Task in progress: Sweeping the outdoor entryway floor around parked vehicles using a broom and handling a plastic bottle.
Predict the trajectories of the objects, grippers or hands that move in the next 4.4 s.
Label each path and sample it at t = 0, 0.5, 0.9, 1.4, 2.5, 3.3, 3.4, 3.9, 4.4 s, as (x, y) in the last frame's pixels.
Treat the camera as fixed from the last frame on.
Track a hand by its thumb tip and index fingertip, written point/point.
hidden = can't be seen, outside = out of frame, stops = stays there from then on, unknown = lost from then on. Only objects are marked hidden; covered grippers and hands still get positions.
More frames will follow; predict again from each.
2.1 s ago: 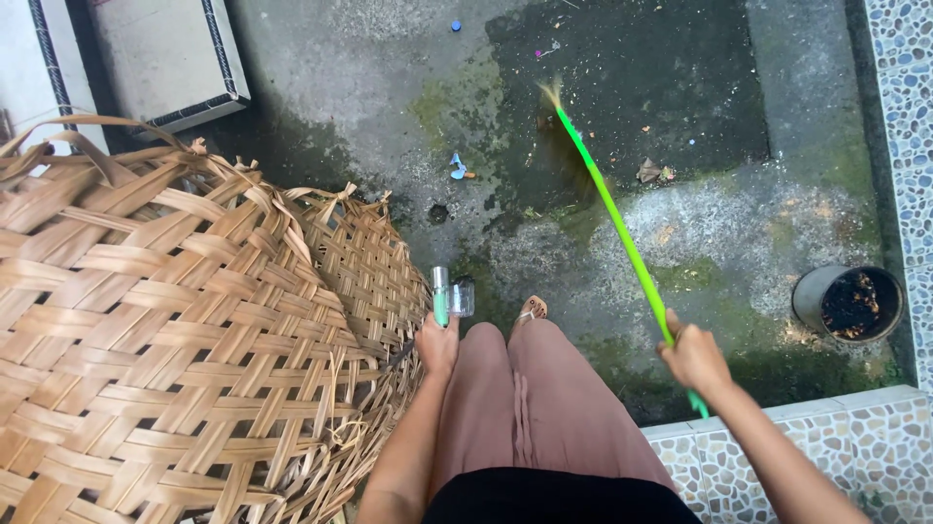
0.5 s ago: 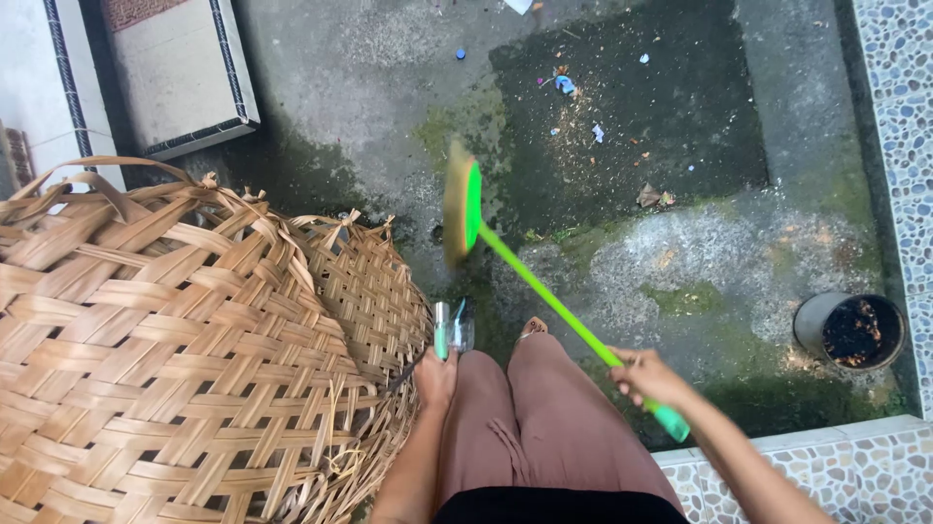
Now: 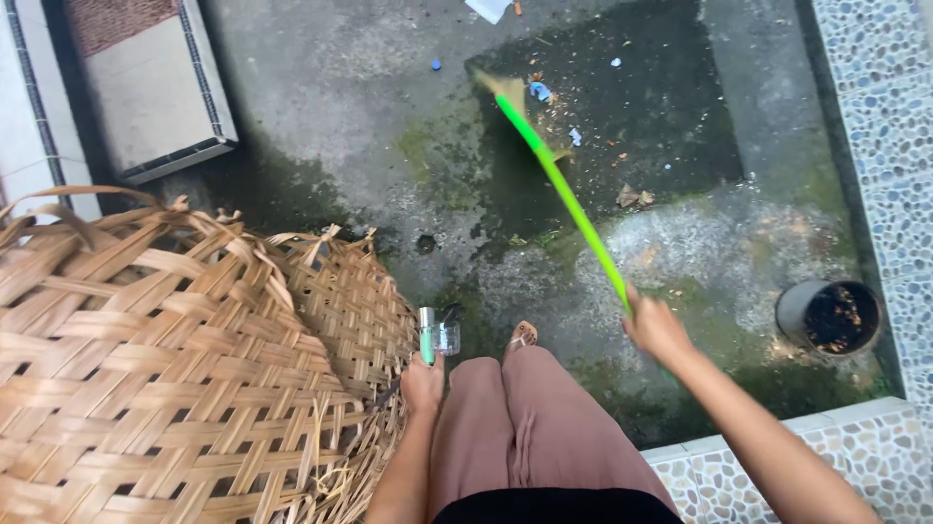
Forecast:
green broom: (569, 201) (628, 264) (595, 261) (581, 182) (702, 293) (673, 261) (706, 333) (752, 390) (787, 388)
clear plastic bottle with mint-green handle: (434, 335) (455, 302) (444, 259) (439, 173) (492, 152) (515, 164) (543, 173) (636, 233) (670, 221)
left hand: (439, 353)/(427, 362) (456, 318)/(441, 325) (444, 281)/(427, 283) (437, 188)/(417, 193) (484, 167)/(464, 164) (507, 178)/(485, 173) (530, 185)/(510, 178) (625, 242)/(603, 231) (658, 234)/(636, 222)
right hand: (627, 319)/(627, 293) (692, 349)/(692, 334) (683, 403)/(686, 362) (592, 337)/(612, 306) (597, 361)/(614, 359) (587, 361)/(616, 356) (610, 398)/(642, 400) (683, 416)/(698, 424) (694, 397)/(691, 400)

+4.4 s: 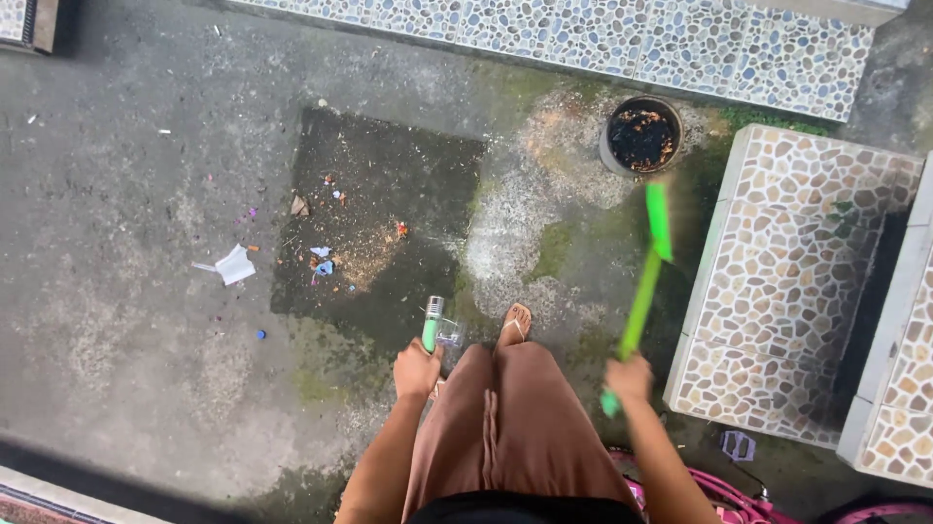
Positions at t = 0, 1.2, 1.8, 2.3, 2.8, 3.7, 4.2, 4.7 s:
green broom: (649, 277) (556, 183) (498, 157) (369, 114) (387, 158) (687, 19) (453, 13) (436, 84)
clear plastic bottle with mint-green handle: (439, 325) (417, 316) (358, 246) (340, 259) (351, 237) (447, 131) (414, 147) (408, 153)
left hand: (441, 346)/(424, 352) (423, 337)/(408, 347) (361, 262)/(350, 277) (343, 273)/(334, 289) (354, 251)/(343, 267) (450, 141)/(433, 158) (425, 159)/(411, 179) (418, 161)/(409, 186)
right hand: (613, 360)/(617, 359) (545, 290)/(557, 263) (509, 264)/(525, 241) (446, 189)/(447, 166) (439, 228)/(448, 205) (653, 89)/(644, 92) (544, 97)/(536, 76) (486, 129)/(494, 137)

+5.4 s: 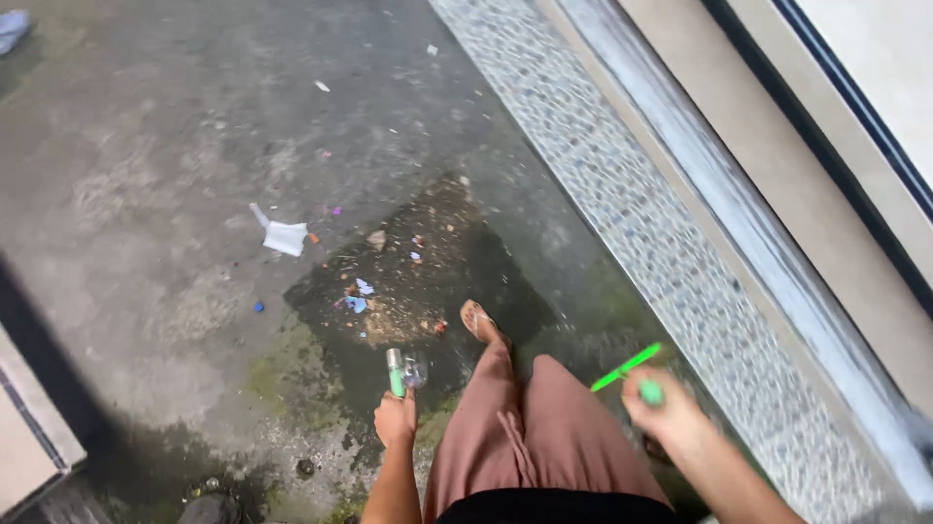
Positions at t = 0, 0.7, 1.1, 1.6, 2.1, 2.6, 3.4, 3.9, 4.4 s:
green broom: (634, 373) (469, 175) (424, 183) (423, 79) outside (400, 3) outside outside (362, 48)
clear plastic bottle with mint-green handle: (402, 371) (375, 318) (356, 326) (376, 254) (403, 183) (412, 232) (423, 206) stops
left hand: (412, 386)/(398, 401) (384, 329)/(377, 344) (366, 333)/(362, 349) (392, 254)/(395, 277) (417, 182)/(418, 206) (424, 220)/(427, 245) (436, 206)/(440, 228) stops
right hand: (626, 374)/(631, 381) (500, 284)/(511, 251) (469, 251)/(477, 232) (465, 120)/(472, 126) (456, 40)/(457, 41) (441, 26)/(444, 27) (456, 23)/(445, 10) (473, 7)/outside (443, 49)/(451, 46)

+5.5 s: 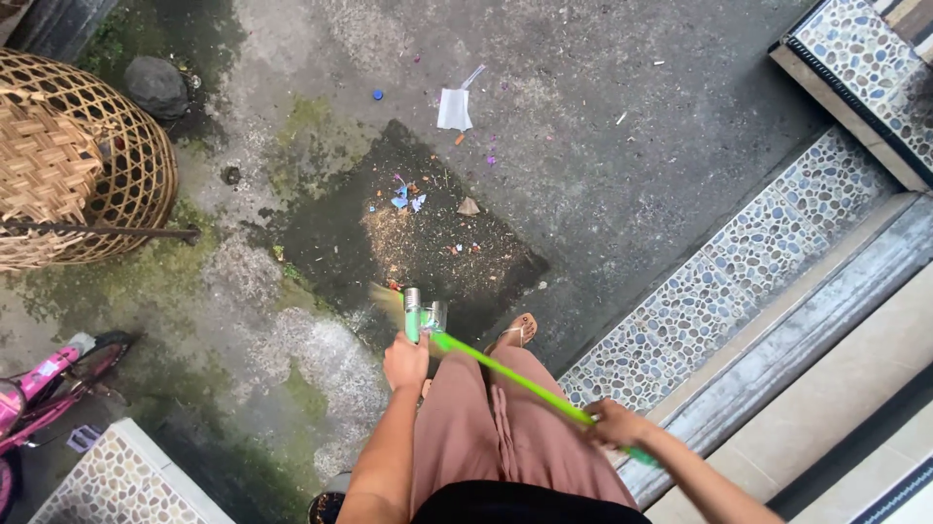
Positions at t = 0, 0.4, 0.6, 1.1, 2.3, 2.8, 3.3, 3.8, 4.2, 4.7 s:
green broom: (503, 371) (561, 261) (458, 321) (524, 256) (373, 284) (442, 213) (276, 293) (397, 170) (221, 287) (383, 82)
clear plastic bottle with mint-green handle: (420, 316) (421, 325) (413, 328) (414, 332) (354, 330) (292, 303) (277, 301) (262, 316) (240, 323) (231, 258)
left hand: (425, 333)/(409, 344) (427, 340)/(413, 351) (419, 344)/(407, 356) (419, 349)/(406, 357) (359, 347)/(345, 356) (295, 320)/(283, 327) (280, 318)/(272, 328) (265, 333)/(257, 344) (249, 334)/(245, 350) (238, 268)/(238, 284)
right hand: (591, 432)/(582, 415) (618, 418)/(623, 397) (563, 450)/(549, 424) (555, 362)/(563, 353) (450, 398)/(443, 382) (469, 300)/(468, 305) (340, 350)/(344, 340) (410, 278)/(424, 273) (294, 325)/(302, 326) (404, 169)/(409, 174)

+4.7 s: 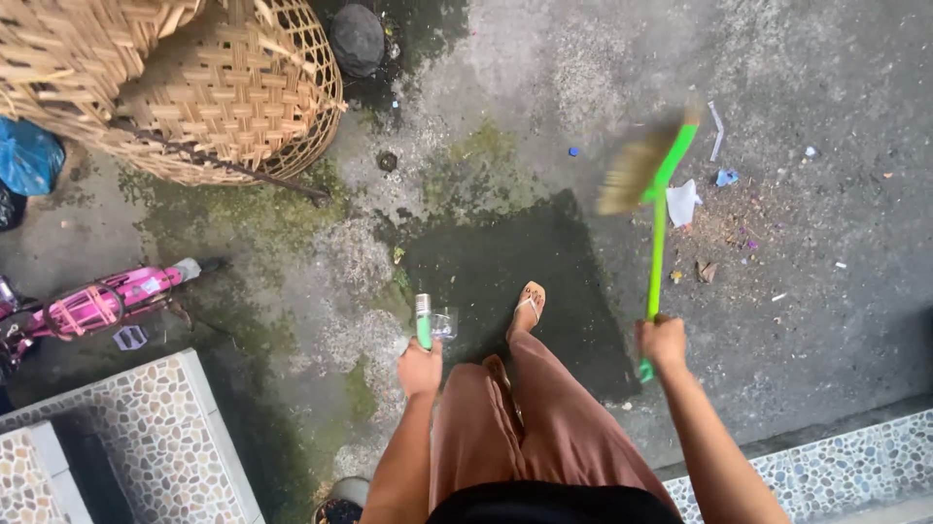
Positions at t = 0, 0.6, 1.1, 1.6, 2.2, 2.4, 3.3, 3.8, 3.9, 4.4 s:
green broom: (659, 233) (545, 232) (574, 195) (488, 129) (456, 60) (557, 46) outside (789, 10) (709, 25) (839, 101)
clear plastic bottle with mint-green handle: (430, 322) (443, 282) (428, 243) (367, 174) (402, 128) (394, 121) (500, 57) (507, 42) (523, 32) outside
left hand: (437, 340)/(424, 349) (447, 300)/(430, 308) (430, 261)/(412, 267) (369, 189)/(353, 197) (397, 144)/(380, 148) (392, 136)/(374, 143) (501, 68)/(477, 77) (509, 54)/(484, 62) (524, 43)/(498, 50) (612, 4)/(585, 3)
right hand: (638, 325)/(636, 329) (591, 305)/(583, 304) (558, 305)/(555, 307) (504, 202)/(505, 206) (490, 139)/(487, 141) (559, 127)/(551, 127) (648, 36)/(642, 43) (730, 115)/(727, 127) (706, 124)/(700, 131) (728, 189)/(753, 192)

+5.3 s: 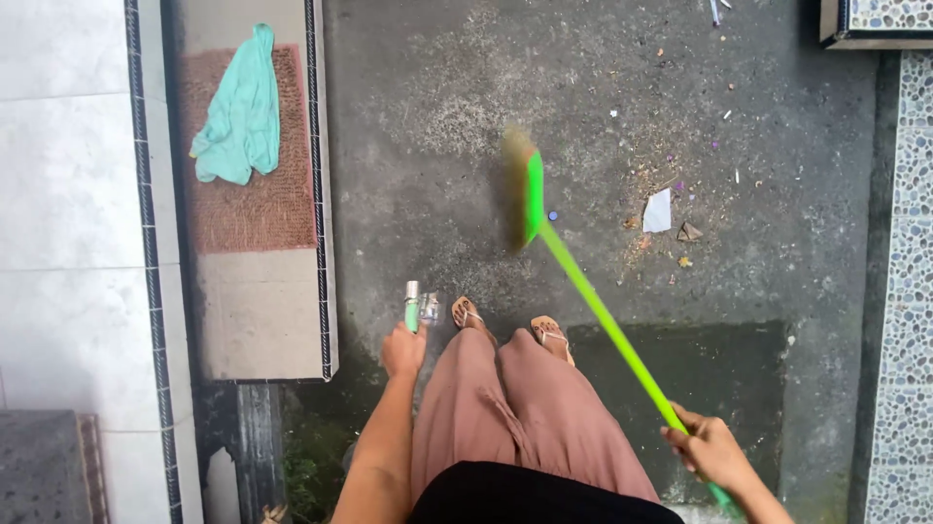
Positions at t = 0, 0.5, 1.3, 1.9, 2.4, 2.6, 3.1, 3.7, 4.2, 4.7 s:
green broom: (595, 303) (623, 220) (570, 175) (440, 168) (480, 73) (427, 97) (557, 7) (591, 61) outside outside
clear plastic bottle with mint-green handle: (418, 307) (406, 294) (348, 294) (368, 248) (396, 198) (391, 170) (404, 158) (433, 84) outside outside
left hand: (422, 324)/(408, 333) (409, 311)/(391, 316) (357, 309)/(343, 322) (377, 259)/(364, 277) (402, 209)/(387, 224) (397, 182)/(383, 197) (411, 169)/(394, 185) (436, 95)/(416, 109) (446, 3)/(436, 15) outside
right hand: (665, 426)/(669, 399) (621, 346)/(638, 326) (571, 278)/(582, 268) (507, 227)/(505, 224) (530, 180)/(531, 166) (506, 151)/(499, 144) (569, 130)/(582, 108) (606, 158)/(617, 138) (503, 73)/(496, 77) (554, 33)/(577, 17)

